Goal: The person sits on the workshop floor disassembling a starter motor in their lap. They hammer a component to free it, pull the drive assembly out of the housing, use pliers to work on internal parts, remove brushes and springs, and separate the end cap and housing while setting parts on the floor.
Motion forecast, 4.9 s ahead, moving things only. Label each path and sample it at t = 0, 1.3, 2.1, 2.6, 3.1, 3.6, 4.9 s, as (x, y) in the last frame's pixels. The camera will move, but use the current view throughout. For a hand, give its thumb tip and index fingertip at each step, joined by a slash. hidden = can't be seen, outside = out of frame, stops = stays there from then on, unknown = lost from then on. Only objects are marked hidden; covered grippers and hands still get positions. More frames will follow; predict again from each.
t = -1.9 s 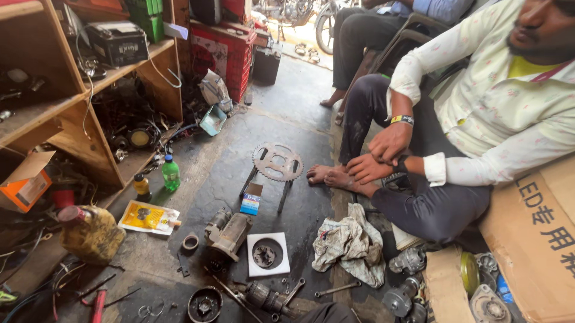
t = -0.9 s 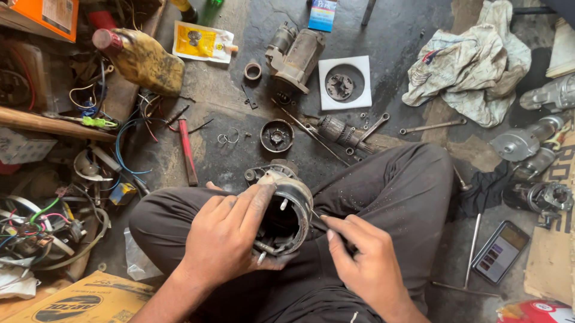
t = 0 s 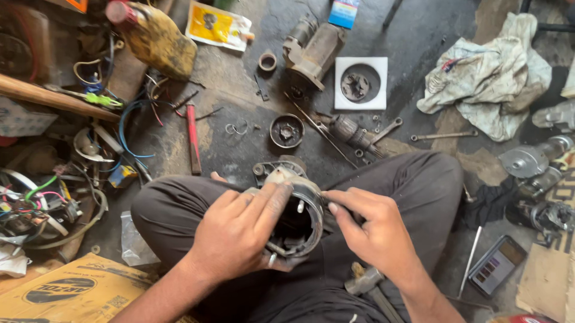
starter drive housing with solenoid: (283, 177) (267, 190) (271, 184) stops
black cylindrical motor casing with brush holder: (291, 221) (261, 235) (258, 235) (250, 236) (253, 234) (254, 236) (259, 233)
small screwdriver with wooden handle: (343, 210) (328, 233) (310, 213) (311, 220) (311, 225) (295, 221) (304, 232)
left hand: (294, 263)/(282, 184) (277, 264)/(245, 219) (286, 265)/(232, 199) (269, 277)/(235, 195) (274, 271)/(239, 193) (273, 270)/(239, 193) (285, 261)/(228, 196)
right hand: (337, 209)/(329, 195) (319, 234)/(312, 219) (304, 216)/(294, 201) (302, 221)/(294, 208) (302, 223)/(296, 209) (301, 230)/(295, 211) (307, 242)/(303, 223)

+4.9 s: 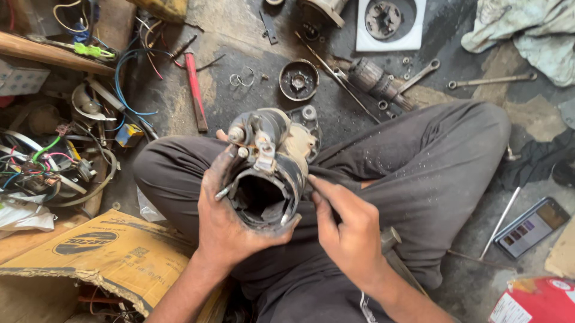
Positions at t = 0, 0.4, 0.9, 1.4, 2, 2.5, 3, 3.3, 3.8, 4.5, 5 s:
starter drive housing with solenoid: (281, 138) (281, 137) (282, 138) (282, 139) (290, 138) (294, 134) (292, 134) (290, 133) (290, 133) (288, 133) (303, 135)
black cylindrical motor casing with brush holder: (265, 193) (264, 192) (265, 190) (268, 193) (290, 184) stops
small screwdriver with wooden handle: (316, 192) (320, 201) (323, 200) (327, 197) (346, 204) (340, 204) (338, 210) (337, 209) (340, 189) (334, 190) (340, 187)
left hand: (295, 221)/(228, 154) (294, 214)/(228, 160) (297, 212)/(234, 159) (288, 224)/(227, 160) (313, 197)/(269, 148) (313, 205)/(291, 152) (316, 205)/(293, 151) (316, 203)/(292, 151) (315, 205)/(293, 148) (317, 204)/(294, 149) (328, 204)/(286, 151)
right hand: (320, 202)/(315, 183) (319, 201)/(316, 183) (319, 196)/(316, 177) (315, 194)/(312, 176) (337, 200)/(335, 179) (331, 203)/(329, 184) (332, 206)/(331, 188) (332, 207)/(330, 189) (329, 182)/(327, 163) (333, 195)/(328, 167) (328, 193)/(326, 169)

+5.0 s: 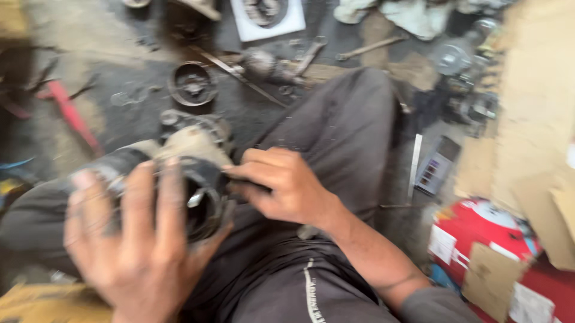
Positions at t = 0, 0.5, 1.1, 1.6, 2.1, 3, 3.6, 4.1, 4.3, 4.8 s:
starter drive housing with solenoid: (184, 144) (174, 149) (162, 148) (160, 148) (165, 149) (164, 153) (160, 152) (153, 148) (149, 143) outside
black cylindrical motor casing with brush holder: (187, 197) (186, 197) (187, 196) (186, 198) (187, 203) (179, 215) (178, 208) (177, 201) (177, 194) (65, 144)
small screwdriver with wooden handle: (250, 184) (241, 188) (235, 179) (277, 163) (239, 182) (200, 185) (189, 174) (280, 89) stops
hammer with wooden handle: (308, 232) (308, 232) (308, 232) (308, 232) (308, 232) (308, 232) (308, 232) (308, 232) (308, 232) (320, 218)
left hand: (234, 207)/(170, 165) (231, 201)/(166, 163) (225, 203)/(170, 158) (226, 208)/(171, 162) (221, 206)/(176, 168) (188, 228)/(189, 185) (184, 226)/(197, 190) (226, 203)/(130, 186) (221, 190)/(137, 182) (162, 176)/outside
right hand: (241, 193)/(228, 170) (237, 189)/(231, 174) (236, 171)/(235, 155) (273, 164)/(270, 145) (241, 183)/(235, 171) (219, 184)/(208, 173) (213, 171)/(205, 161) (287, 140)/(289, 111) (320, 221)/(331, 200) (341, 192)/(340, 180)

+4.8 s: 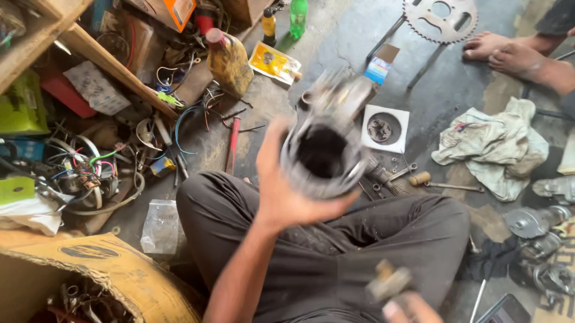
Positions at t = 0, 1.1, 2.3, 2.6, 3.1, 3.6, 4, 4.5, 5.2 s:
starter drive housing with solenoid: (340, 99) (367, 95) (368, 100) (372, 102) (368, 101) (379, 108) (375, 103) (384, 114) (351, 169)
black cylindrical motor casing with brush holder: (323, 154) (361, 135) (352, 136) (357, 139) (352, 137) (365, 144) (362, 140) (370, 145) (328, 120)
hammer with wooden handle: (395, 294) (420, 189) (412, 206) (509, 191) (491, 188) (408, 219) (407, 211) (408, 228) (408, 223)
left hand: (352, 191)/(311, 130) (383, 157)/(342, 114) (375, 169)/(341, 118) (378, 166)/(343, 118) (372, 164)/(339, 116) (382, 175)/(349, 122) (382, 170)/(348, 123) (383, 171)/(353, 124) (346, 128)/(318, 103)
right hand: (393, 304)/(394, 293) (424, 168)/(428, 164) (411, 183)/(422, 177) (462, 194)/(468, 186) (434, 190)/(445, 182) (389, 185)/(403, 181) (407, 187)/(417, 184) (390, 192)/(398, 195) (401, 199)/(399, 203)

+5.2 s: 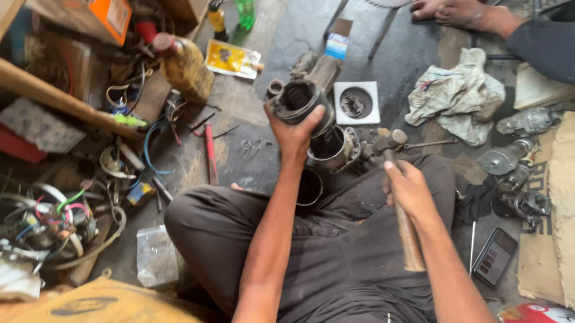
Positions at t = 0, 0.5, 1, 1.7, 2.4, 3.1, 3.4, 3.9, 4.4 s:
starter drive housing with solenoid: (334, 148) (334, 148) (336, 146) (346, 136) (344, 143) (342, 143) stops
black cylindrical motor casing with brush holder: (301, 105) (314, 105) (318, 105) (228, 116) (236, 126) (238, 124) (243, 124) (249, 126) (239, 131)
hammer with wooden handle: (399, 187) (372, 271) stops
left hand: (321, 108)/(286, 90) (335, 117)/(298, 97) (341, 118)/(300, 96) (212, 103)/(213, 98) (201, 125)/(230, 109) (208, 124)/(237, 108) (213, 127)/(243, 112) (220, 126)/(255, 117) (222, 134)/(246, 122)
right hand: (386, 165)/(384, 170) (390, 271)/(400, 242) (313, 164)/(357, 123) (329, 163)/(361, 130) (329, 170)/(360, 135) (329, 170)/(359, 137) (329, 170)/(358, 137) (326, 172)/(356, 138) (327, 173)/(361, 137)

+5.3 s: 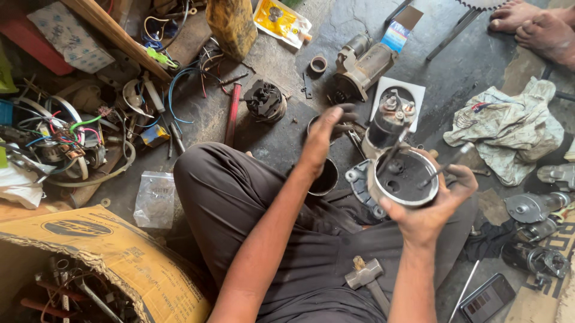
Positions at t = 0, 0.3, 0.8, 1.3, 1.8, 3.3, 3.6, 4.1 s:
starter drive housing with solenoid: (398, 161) (357, 171) (337, 177) (336, 160) (341, 161) (337, 190) (352, 201) (372, 217)
left hand: (333, 110)/(350, 108) (322, 118)/(353, 127) (315, 126)/(341, 133) (307, 116)/(338, 121) (315, 115)/(339, 114) (310, 134)/(343, 152) (317, 138)/(354, 166) (362, 149)/(384, 168)
right hand: (380, 199)/(447, 172) (349, 224)/(411, 174) (322, 221)/(372, 173) (319, 207)/(377, 156) (322, 207)/(374, 159) (385, 203)/(402, 167) (399, 192)/(376, 186) (404, 206)/(376, 197)

